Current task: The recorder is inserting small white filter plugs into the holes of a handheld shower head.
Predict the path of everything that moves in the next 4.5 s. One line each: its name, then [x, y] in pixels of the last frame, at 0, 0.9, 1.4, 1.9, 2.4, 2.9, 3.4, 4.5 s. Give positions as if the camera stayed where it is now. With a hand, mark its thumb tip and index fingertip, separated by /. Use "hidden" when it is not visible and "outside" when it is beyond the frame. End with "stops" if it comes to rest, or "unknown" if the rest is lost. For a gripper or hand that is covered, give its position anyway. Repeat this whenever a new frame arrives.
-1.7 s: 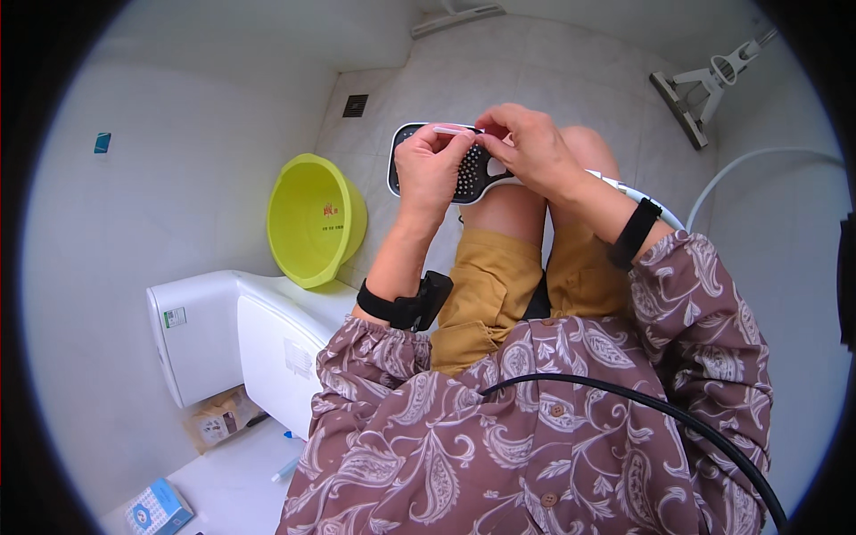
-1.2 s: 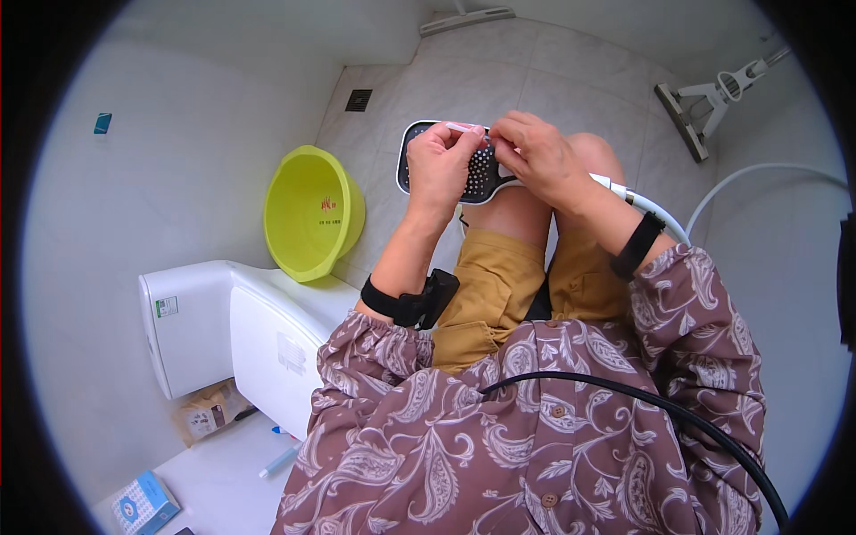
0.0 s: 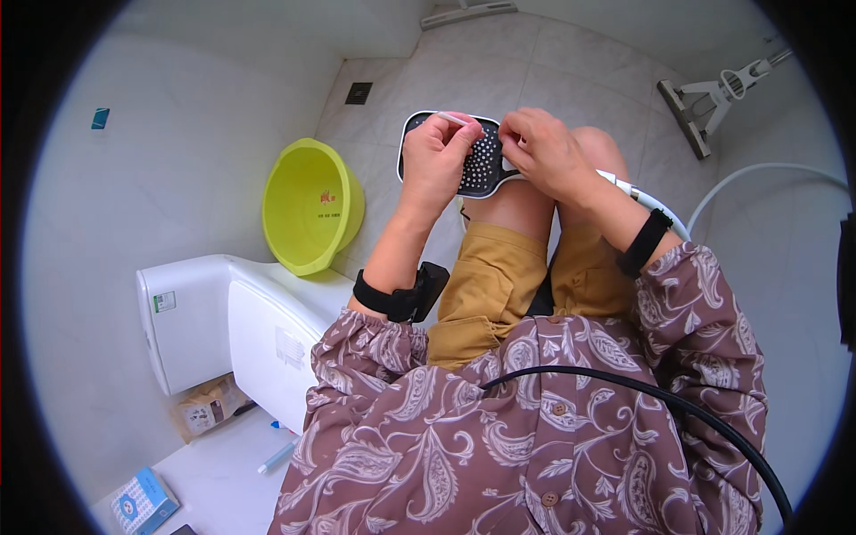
small thin white plug stick: [453, 120] [466, 119] [471, 119] [474, 119] [483, 127] [479, 129] [487, 134] [482, 126]
right hand: [507, 139]/[506, 133] [512, 168]/[501, 142] [512, 167]/[501, 142] [512, 167]/[501, 141] stops

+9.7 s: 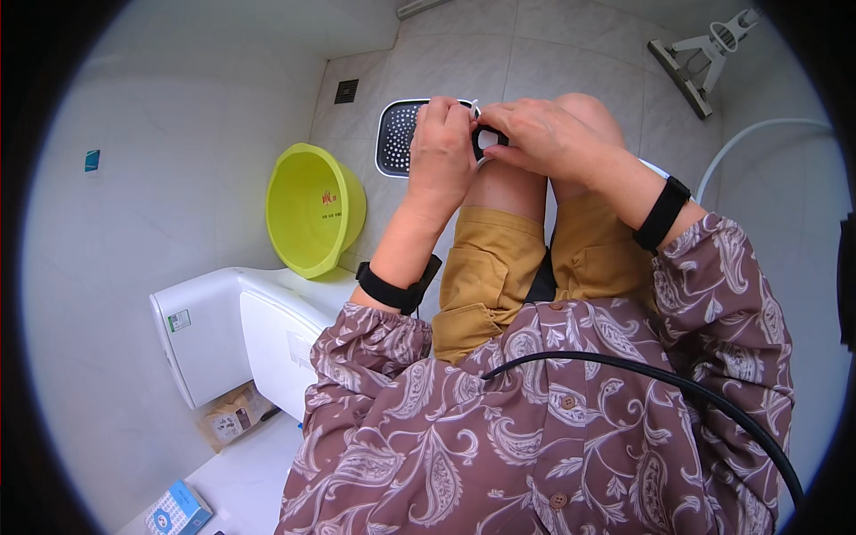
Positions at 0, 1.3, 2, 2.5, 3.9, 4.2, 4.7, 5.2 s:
small thin white plug stick: [475, 108] [447, 110] [454, 107] [453, 108] [450, 112] [451, 112] [449, 118] [452, 112]

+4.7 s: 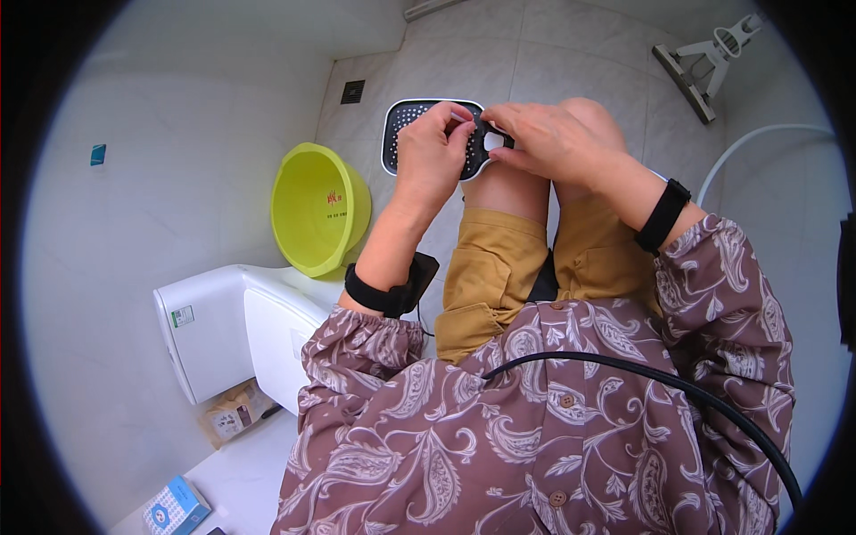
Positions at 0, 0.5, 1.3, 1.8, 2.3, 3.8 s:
small thin white plug stick: [457, 120] [460, 114] [464, 110] [458, 111] [458, 113] [439, 127]
left hand: [471, 124]/[467, 118] [473, 125]/[471, 118] [475, 120]/[466, 124] [474, 119]/[463, 122] [471, 119]/[463, 122] [451, 127]/[454, 123]

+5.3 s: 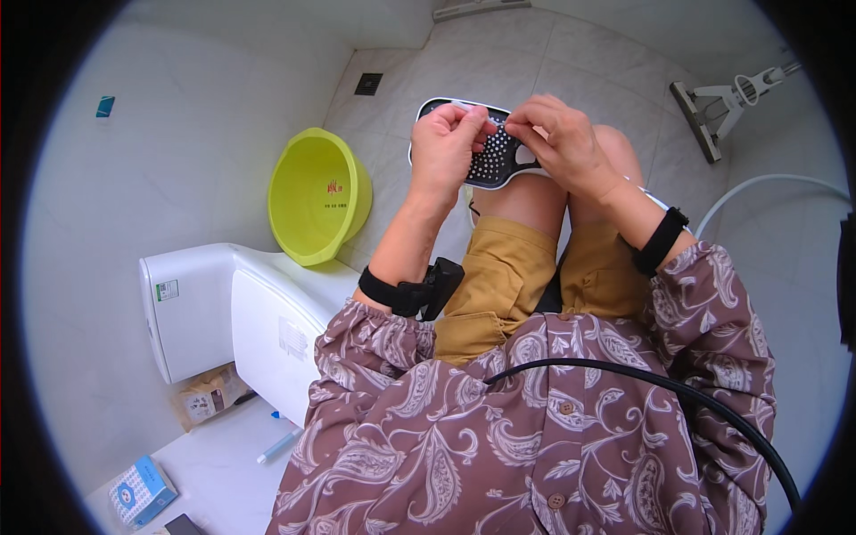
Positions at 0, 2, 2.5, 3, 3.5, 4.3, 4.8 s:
small thin white plug stick: [469, 108] [486, 121] [491, 122] [496, 127] [490, 121] [484, 129] [472, 124]
left hand: [484, 107]/[487, 117] [498, 127]/[498, 121] [498, 131]/[497, 125] [500, 135]/[502, 129] [496, 126]/[496, 123] [493, 132]/[491, 129] [484, 128]/[484, 128]
right hand: [516, 127]/[517, 125] [518, 169]/[521, 134] stops

